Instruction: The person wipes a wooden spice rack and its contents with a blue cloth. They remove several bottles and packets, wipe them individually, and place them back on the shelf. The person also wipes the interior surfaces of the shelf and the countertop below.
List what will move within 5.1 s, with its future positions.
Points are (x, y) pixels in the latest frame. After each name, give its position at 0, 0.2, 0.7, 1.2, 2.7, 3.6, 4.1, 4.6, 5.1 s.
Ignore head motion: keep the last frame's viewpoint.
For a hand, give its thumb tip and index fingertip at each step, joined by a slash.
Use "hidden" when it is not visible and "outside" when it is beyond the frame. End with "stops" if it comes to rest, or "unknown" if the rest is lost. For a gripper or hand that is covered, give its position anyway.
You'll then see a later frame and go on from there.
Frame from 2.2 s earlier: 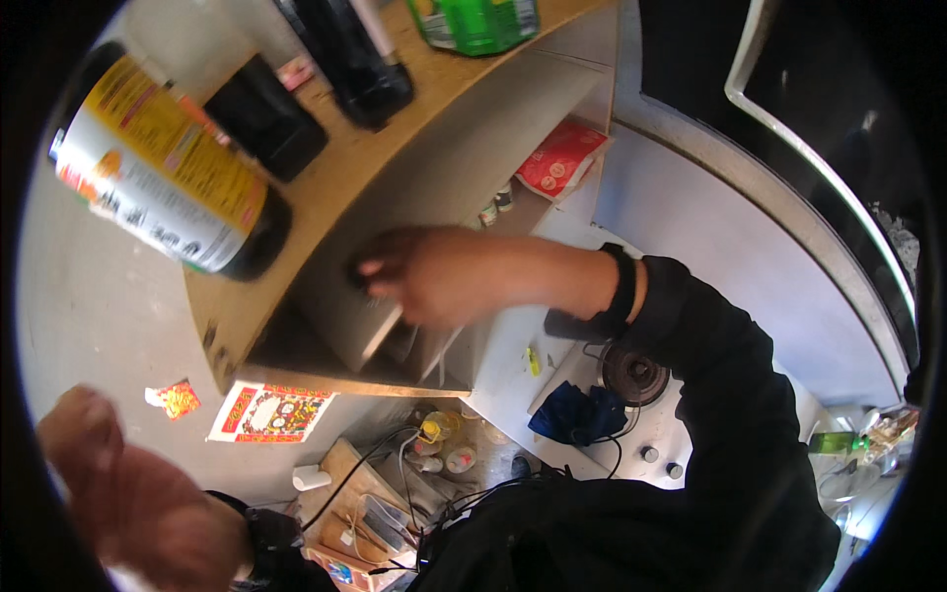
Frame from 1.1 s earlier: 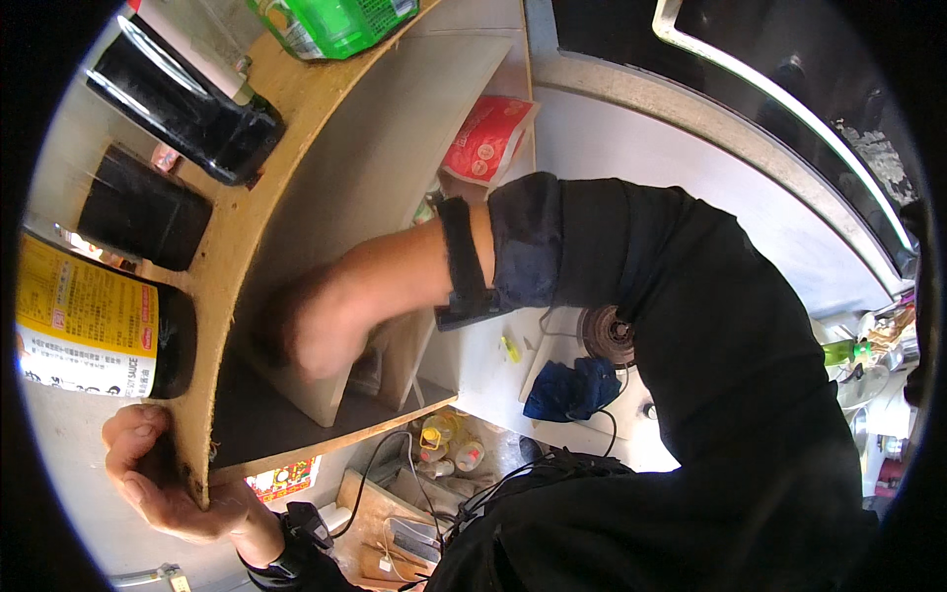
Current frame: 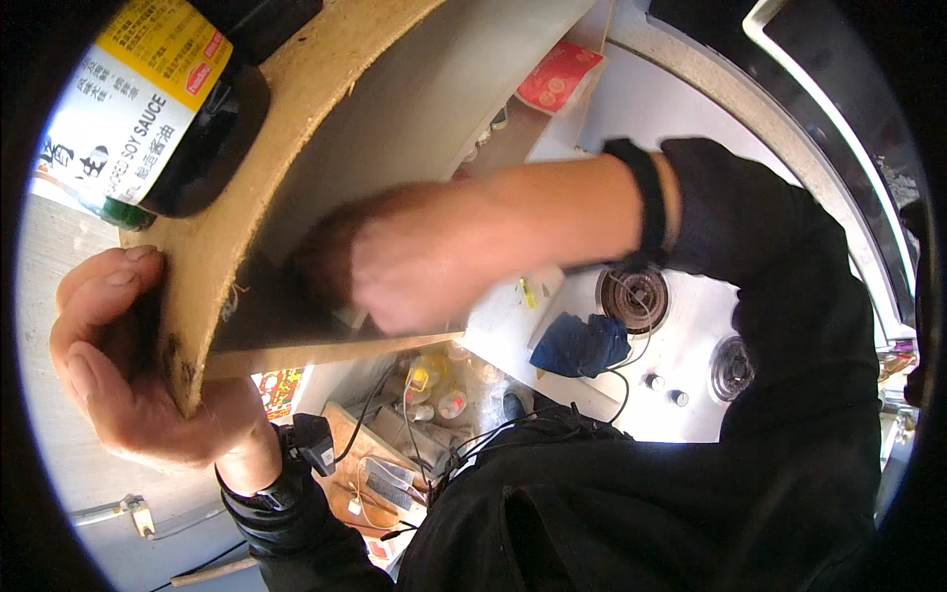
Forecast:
dark steel wool scrubber: (314, 266) (321, 261) (344, 246) (333, 243) hidden hidden hidden hidden hidden
left hand: (71, 373)/(113, 271) (72, 347)/(126, 250) (89, 334)/(141, 260) (97, 322)/(158, 255) (76, 384)/(108, 281) (99, 413)/(131, 356) (94, 411)/(121, 361) (91, 378)/(129, 319) (91, 386)/(128, 337)
right hand: (390, 307)/(389, 286) (341, 261)/(344, 244) (434, 300)/(414, 269) (409, 269)/(399, 244) (251, 246)/(249, 234) outside outside (276, 119)/(276, 117) (278, 101)/(273, 98)

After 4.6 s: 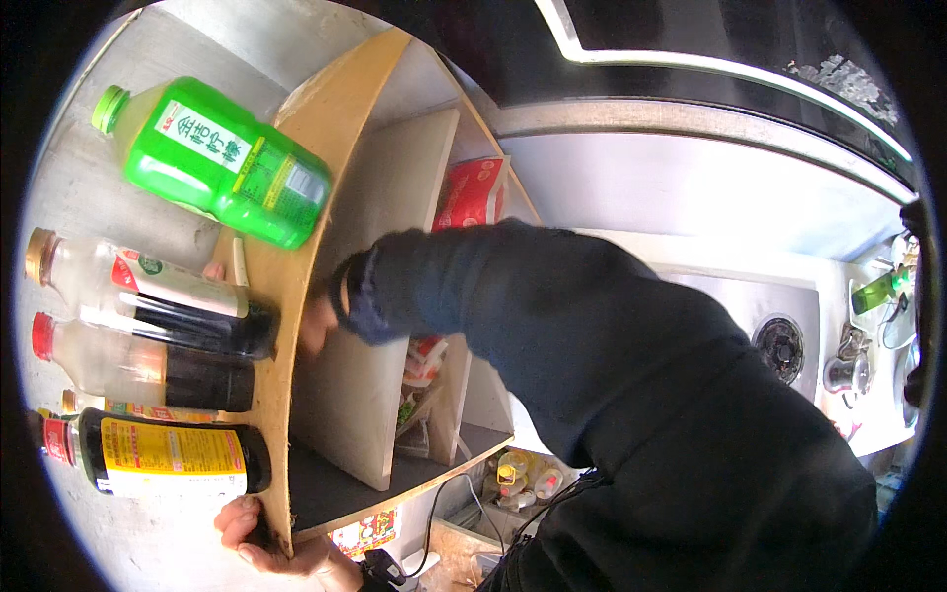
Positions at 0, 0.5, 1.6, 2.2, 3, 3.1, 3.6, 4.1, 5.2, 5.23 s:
dark steel wool scrubber: hidden hidden (421, 124) (385, 276) (439, 128) (437, 120) (382, 379) (384, 312) (369, 341) (368, 365)
left hand: (237, 551)/(249, 521) (238, 555)/(252, 530) (243, 535)/(257, 507) (242, 527)/(257, 498) (241, 535)/(255, 507) (240, 535)/(254, 507) (236, 536)/(247, 505) (240, 540)/(252, 507) (244, 534)/(257, 504) (244, 531)/(257, 502)
right hand: (286, 348)/(286, 342) (281, 333)/(277, 328) (431, 150)/(440, 139) (421, 313)/(399, 275) (448, 159)/(438, 135) (452, 146)/(443, 121) (419, 404)/(395, 371) (414, 320)/(402, 309) (416, 330)/(405, 319) (414, 361)/(401, 349)

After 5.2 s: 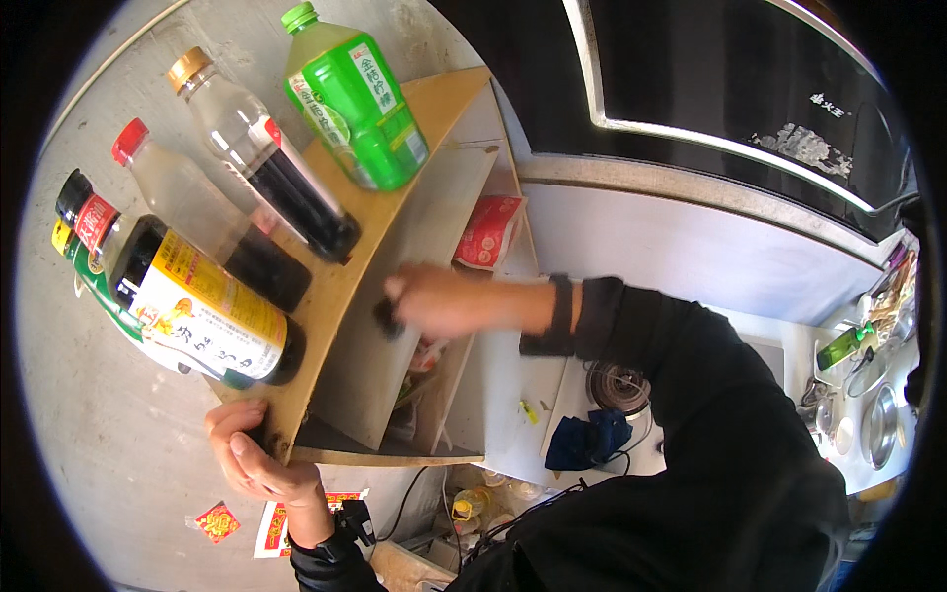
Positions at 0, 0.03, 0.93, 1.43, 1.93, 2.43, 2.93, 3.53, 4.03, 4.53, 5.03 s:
dark steel wool scrubber: (388, 317) (381, 338) (460, 161) (343, 402) (329, 420) (341, 380) (354, 341) (379, 262) (350, 280) (314, 386) (435, 400)
left hand: (232, 437)/(254, 416) (233, 435)/(255, 414) (236, 436)/(260, 411) (234, 433)/(257, 410) (224, 441)/(246, 410) (221, 444)/(239, 413) (231, 435)/(253, 411) (238, 424)/(262, 402) (226, 439)/(245, 407) (218, 450)/(236, 420) (231, 421)/(255, 399)
right hand: (432, 316)/(424, 305) (424, 342)/(415, 330) (464, 181)/(470, 180) (403, 432)/(401, 419) (400, 438)/(395, 422) (336, 413)/(331, 406) (403, 368)/(404, 361) (419, 263)/(408, 275) (375, 294)/(378, 294) (353, 401)/(356, 395) (461, 382)/(447, 386)

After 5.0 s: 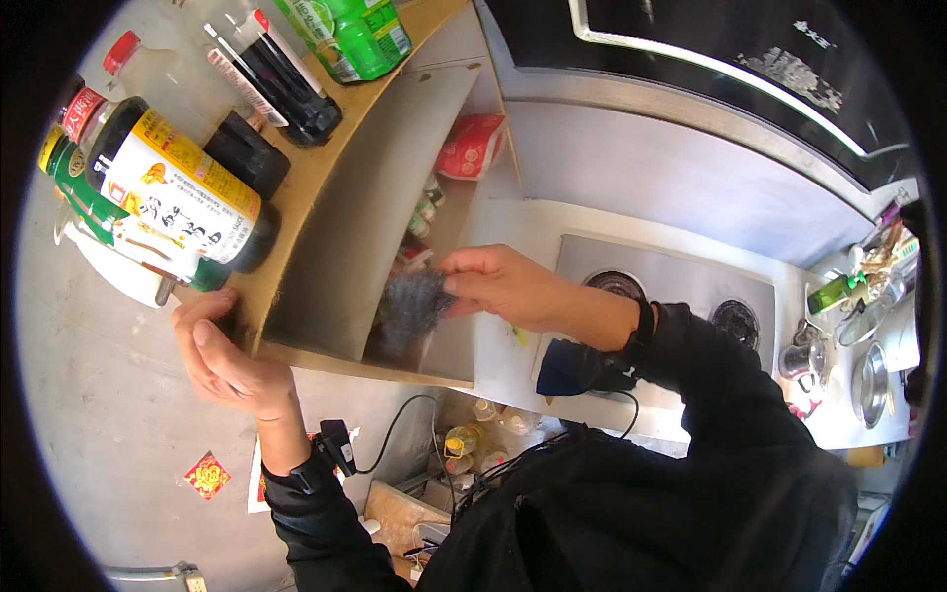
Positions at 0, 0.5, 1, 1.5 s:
dark steel wool scrubber: (416, 302) (283, 339) (365, 361) (403, 362)
left hand: (197, 324)/(225, 304) (198, 307)/(228, 285) (203, 300)/(232, 292) (203, 289)/(231, 270)
right hand: (442, 280)/(428, 287) (314, 353)/(308, 335) (379, 381)/(379, 374) (411, 379)/(406, 372)

